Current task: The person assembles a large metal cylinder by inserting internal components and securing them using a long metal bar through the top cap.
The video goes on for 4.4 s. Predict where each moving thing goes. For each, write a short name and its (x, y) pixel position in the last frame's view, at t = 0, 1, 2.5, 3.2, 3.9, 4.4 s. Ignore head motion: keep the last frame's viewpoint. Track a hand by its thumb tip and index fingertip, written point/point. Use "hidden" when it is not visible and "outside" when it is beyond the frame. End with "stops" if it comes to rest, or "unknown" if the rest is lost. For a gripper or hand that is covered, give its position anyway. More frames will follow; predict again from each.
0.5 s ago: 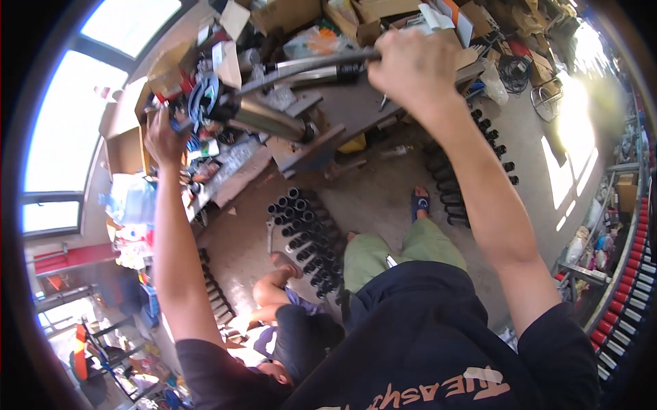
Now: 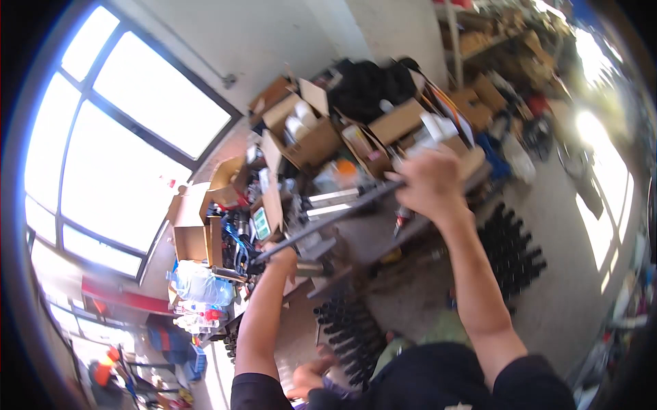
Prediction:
long metal bar: (328, 219) (394, 245) (395, 244) (383, 242) (377, 248) (377, 248)
steel cylinder with black end caps: (298, 266) (314, 302) (294, 297) (280, 307) (448, 305) (459, 251)
left hand: (297, 283)/(289, 257) (302, 299)/(338, 288) (284, 295)/(312, 275) (274, 303)/(301, 287) (445, 323)/(441, 307) (398, 374)/(397, 377)
right hand: (403, 181)/(407, 178) (423, 272)/(429, 279) (425, 282)/(436, 284) (420, 269)/(432, 261) (461, 320)/(467, 308) (461, 258)/(468, 256)

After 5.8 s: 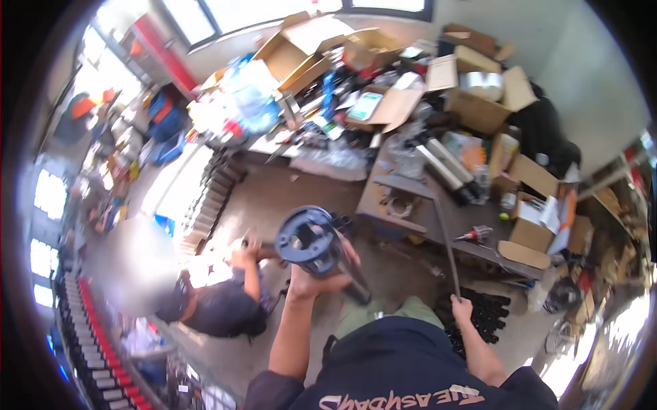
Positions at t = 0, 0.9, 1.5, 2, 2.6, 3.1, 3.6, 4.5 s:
long metal bar: (449, 251) (465, 260) (463, 256) (502, 209) (390, 198) (374, 170) (422, 170) (349, 158)
steel cylinder with black end caps: (331, 260) (409, 174) (400, 176) (411, 179) (391, 176) stops
left hand: (347, 282)/(339, 238) (417, 175)/(430, 152) (423, 165)/(396, 157) (430, 189)/(436, 166) (329, 248)/(316, 240) (331, 207)/(321, 214) (349, 129)/(338, 121) (302, 211)/(291, 219)
right hand: (453, 295)/(454, 303) (446, 329)/(444, 342) (447, 325)/(445, 335) (543, 261)/(547, 261) (347, 256)/(348, 263) (451, 111)/(450, 92) (493, 223)/(513, 225) (433, 132)/(447, 114)

